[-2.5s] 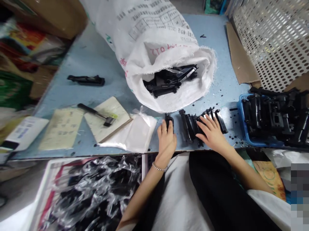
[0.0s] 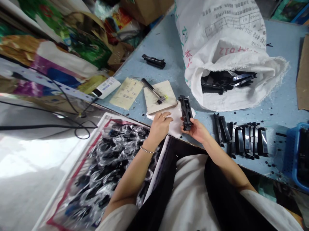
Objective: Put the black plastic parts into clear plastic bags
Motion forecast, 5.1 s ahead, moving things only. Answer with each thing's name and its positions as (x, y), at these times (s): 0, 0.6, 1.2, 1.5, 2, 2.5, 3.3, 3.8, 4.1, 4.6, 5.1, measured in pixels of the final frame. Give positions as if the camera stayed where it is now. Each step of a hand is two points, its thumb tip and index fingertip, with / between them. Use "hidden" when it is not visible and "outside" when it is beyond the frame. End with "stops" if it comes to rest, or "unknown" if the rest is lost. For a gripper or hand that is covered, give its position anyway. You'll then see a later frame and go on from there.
pair of black plastic parts: (186, 114) (196, 137) (182, 128) (155, 145) hidden hidden hidden hidden hidden hidden hidden
pair of black plastic parts: (222, 129) (222, 129) (222, 129) (222, 129) (218, 129) (212, 128) (192, 131) (181, 122) (166, 145) hidden hidden
clear plastic bag: (171, 124) (180, 118) (181, 124) (160, 143) hidden hidden hidden hidden hidden hidden hidden
clear plastic bag: hidden hidden hidden hidden (179, 120) (180, 119) (181, 120) (181, 122) (168, 141) hidden hidden
clear plastic bag: hidden hidden hidden hidden hidden hidden hidden hidden (191, 129) (191, 130) (202, 124)
left hand: (167, 120)/(173, 121) (181, 128)/(189, 115) (182, 141)/(187, 132) (155, 148)/(157, 140) unknown
right hand: (190, 119)/(185, 120) (204, 139)/(195, 144) (186, 146)/(182, 131) (195, 148)/(189, 136) (214, 141)/(223, 126) (214, 139)/(215, 127) (199, 134)/(194, 136) (189, 135)/(187, 133) (193, 128)/(192, 123) (191, 132)/(190, 124) (208, 130)/(208, 119)

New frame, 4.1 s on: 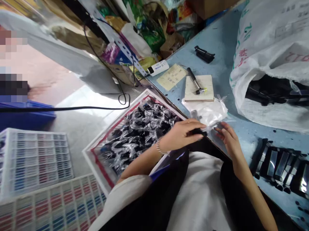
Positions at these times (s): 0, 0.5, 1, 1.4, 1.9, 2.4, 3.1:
pair of black plastic parts: (267, 160) (267, 160) (267, 160) (267, 160) (267, 160) (267, 160) (255, 154)
clear plastic bag: (218, 128) (218, 129) (231, 129) (228, 130) (236, 134) (234, 137) (242, 137)
left hand: (201, 135)/(206, 127) (162, 126)/(160, 126) (226, 139)/(226, 132) (224, 119)/(227, 114) (230, 135)/(228, 134) (235, 133)/(232, 134) (237, 134)/(243, 134)
right hand: (222, 129)/(221, 123) (218, 131)/(218, 123) (236, 137)/(238, 127) (237, 138)/(240, 128) (246, 140)/(243, 137) (240, 136)/(239, 141) (248, 163)/(261, 151)

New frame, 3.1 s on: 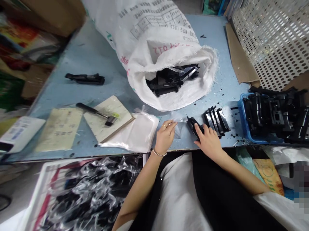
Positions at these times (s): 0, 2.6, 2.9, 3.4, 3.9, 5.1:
pair of black plastic parts: (211, 122) (211, 117) (193, 123) (195, 124) (159, 122) (137, 139)
left hand: (173, 128)/(177, 123) (148, 179)/(144, 179) (152, 157)/(155, 157) (144, 132)/(145, 133) (135, 129)/(133, 129) (148, 157)/(151, 147)
right hand: (197, 139)/(196, 124) (210, 123)/(210, 117) (201, 128)/(193, 123) (197, 128)/(200, 123) (159, 127)/(157, 130) (151, 149)/(151, 147)

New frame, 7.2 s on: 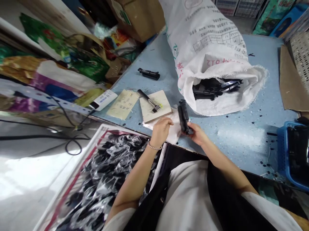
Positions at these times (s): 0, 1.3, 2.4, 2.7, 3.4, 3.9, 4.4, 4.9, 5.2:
pair of black plastic parts: (184, 117) (180, 125) hidden hidden hidden hidden hidden hidden hidden
pair of black plastic parts: hidden hidden hidden hidden (218, 116) (219, 127) (212, 132) (207, 139) (198, 137)
clear plastic bag: (172, 128) (176, 122) hidden hidden hidden hidden hidden hidden hidden
left hand: (170, 123)/(173, 124) (184, 139)/(186, 131) (132, 154)/(130, 155) (178, 141)/(183, 137) (214, 118)/(214, 115) (220, 125)/(217, 116) (214, 129)/(209, 117) (210, 137)/(209, 125) (202, 131)/(201, 130)
right hand: (185, 122)/(185, 125) (185, 132)/(187, 129) (190, 138)/(192, 137) (205, 130)/(205, 132) (227, 123)/(228, 116) (226, 116)/(225, 113) (220, 117)/(220, 128) (213, 127)/(215, 137) (194, 153)/(200, 152)

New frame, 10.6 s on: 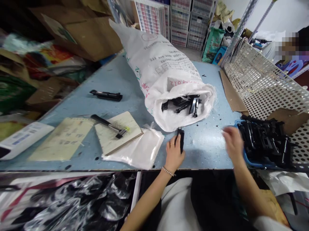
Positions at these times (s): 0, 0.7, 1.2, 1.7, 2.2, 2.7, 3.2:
pair of black plastic parts: (180, 140) (182, 138) (175, 142) (162, 143) (174, 143) hidden hidden
pair of black plastic parts: hidden hidden (183, 104) (183, 104) (188, 120) (181, 141) (168, 140)
left hand: (182, 150)/(179, 135) (181, 127)/(184, 124) (176, 129)/(174, 130) (165, 132)/(164, 134) (169, 132)/(174, 130) (180, 134)/(182, 133) (168, 135)/(162, 133)
right hand: (208, 125)/(209, 119) (192, 137)/(188, 145) (184, 137)/(185, 143) (181, 122)/(178, 121) (186, 117)/(182, 108) (182, 130)/(182, 131) (174, 154)/(177, 154)

